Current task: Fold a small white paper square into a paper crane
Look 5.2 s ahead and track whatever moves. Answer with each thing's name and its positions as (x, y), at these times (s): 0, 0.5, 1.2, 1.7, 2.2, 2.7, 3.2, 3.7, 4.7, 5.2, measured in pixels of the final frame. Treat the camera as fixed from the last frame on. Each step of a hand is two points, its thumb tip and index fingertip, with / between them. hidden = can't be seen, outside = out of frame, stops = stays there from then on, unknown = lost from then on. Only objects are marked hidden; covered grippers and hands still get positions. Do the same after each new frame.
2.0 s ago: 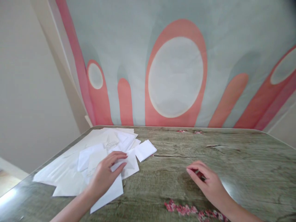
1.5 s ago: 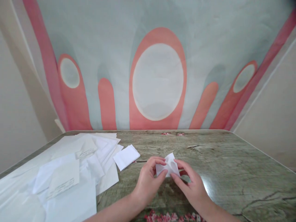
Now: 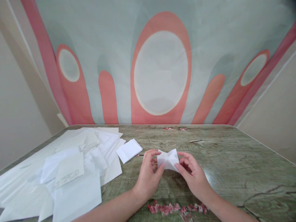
small white origami paper: (168, 160) (169, 163) (168, 165) (166, 164) (165, 167) (165, 166) (167, 168) (169, 170) stops
left hand: (163, 164)/(160, 155) (167, 167)/(160, 155) (169, 168)/(163, 160) (169, 169)/(161, 161) (171, 175)/(164, 159) (171, 173)/(163, 157) (171, 172)/(170, 166) (170, 170)/(172, 164) (172, 172)/(175, 169) (170, 168)/(175, 169)
right hand: (177, 164)/(177, 155) (177, 166)/(175, 159) (176, 168)/(175, 163) (175, 174)/(170, 168) (179, 173)/(175, 168) (175, 175)/(171, 172) (175, 173)/(174, 174) (175, 172)/(174, 175) (175, 172)/(174, 167) (175, 171)/(175, 173)

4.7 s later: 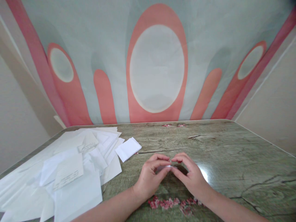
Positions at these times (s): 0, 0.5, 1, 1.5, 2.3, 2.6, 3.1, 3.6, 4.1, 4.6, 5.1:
small white origami paper: (169, 166) (169, 168) (171, 167) (170, 162) (173, 164) (172, 164) (170, 165) (170, 165) (170, 161) stops
left hand: (171, 168)/(174, 165) (169, 165)/(173, 166) (170, 164)/(175, 166) (166, 159)/(168, 157) (170, 172)/(173, 159) (170, 170)/(170, 162) (165, 167)/(166, 161) (168, 163)/(166, 165) (166, 160)/(164, 163) (167, 162)/(165, 164) (167, 165)/(166, 166)
right hand: (173, 168)/(172, 164) (174, 167)/(174, 169) (174, 164)/(175, 169) (176, 162)/(174, 159) (175, 163)/(174, 163) (175, 163)/(173, 163) (177, 161)/(174, 161) (176, 163)/(175, 157) (175, 163)/(174, 152) (175, 164)/(178, 149) (174, 166)/(176, 155)

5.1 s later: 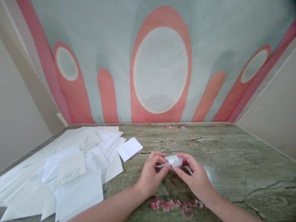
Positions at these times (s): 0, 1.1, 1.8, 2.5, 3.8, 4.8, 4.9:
small white origami paper: (173, 162) (176, 164) (176, 164) (175, 165) (171, 168) stops
left hand: (168, 166)/(168, 167) (171, 167)/(173, 162) (170, 165)/(172, 163) (170, 166)/(173, 164) (169, 165)/(171, 166) stops
right hand: (176, 168)/(177, 156) (178, 167)/(176, 158) (177, 168)/(175, 160) (176, 168)/(174, 165) (176, 166)/(174, 169) stops

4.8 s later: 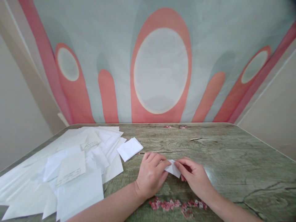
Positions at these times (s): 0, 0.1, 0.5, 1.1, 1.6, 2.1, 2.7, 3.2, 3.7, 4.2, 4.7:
small white origami paper: (173, 168) (173, 168) (171, 170) (171, 174) (172, 175) (170, 174) (170, 173) (171, 175) (172, 175) (171, 172) (169, 170)
right hand: (176, 164)/(174, 168) (177, 164)/(174, 168) (175, 167)/(174, 171) (175, 169)/(177, 177) (175, 168)/(177, 176) (175, 168)/(174, 173) (176, 169)/(174, 175) (176, 170)/(174, 176) (175, 169)/(174, 176) (174, 168)/(171, 172) (173, 170)/(169, 170)

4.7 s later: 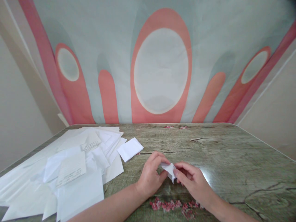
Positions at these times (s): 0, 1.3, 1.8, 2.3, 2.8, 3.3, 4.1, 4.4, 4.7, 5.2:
small white origami paper: (170, 171) (169, 172) (170, 172) (171, 173) (170, 174) (169, 170) (170, 164) (172, 166) (171, 168) (171, 175)
left hand: (167, 170)/(170, 165) (168, 170)/(174, 166) (170, 170)/(174, 167) (171, 172)/(176, 169) (172, 173)/(173, 170) (171, 169)/(168, 167) (162, 155)/(167, 155) (167, 161)/(168, 157) (170, 167)/(172, 162) (169, 171)/(171, 164)
right hand: (174, 170)/(170, 170) (174, 169)/(171, 175) (174, 168)/(173, 177) (175, 168)/(174, 177) (173, 173)/(173, 178) (173, 175)/(171, 177) (175, 167)/(175, 160) (176, 167)/(174, 165) (175, 168)/(174, 168) (176, 168)/(175, 171)

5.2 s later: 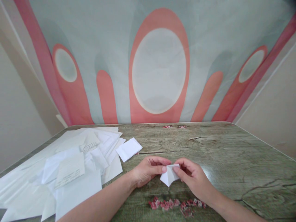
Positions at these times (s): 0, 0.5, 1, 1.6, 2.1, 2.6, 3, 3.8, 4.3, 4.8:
small white origami paper: (170, 175) (173, 175) (173, 169) (175, 172) (175, 172) (175, 171) (174, 170) (175, 166) (175, 169) (174, 170)
left hand: (167, 171)/(170, 164) (171, 178)/(173, 172) (170, 172)/(172, 167) (170, 172)/(174, 168) (170, 171)/(172, 169) (170, 170)/(170, 166) (171, 168)/(170, 163) (174, 176)/(172, 167) (172, 174)/(169, 167) (172, 172)/(169, 163)
right hand: (175, 168)/(174, 171) (176, 166)/(175, 162) (177, 174)/(173, 169) (178, 167)/(175, 168) (177, 165)/(177, 169) (176, 164)/(178, 160) (177, 164)/(175, 159) (176, 164)/(173, 160) (177, 167)/(174, 162) (178, 167)/(175, 168)

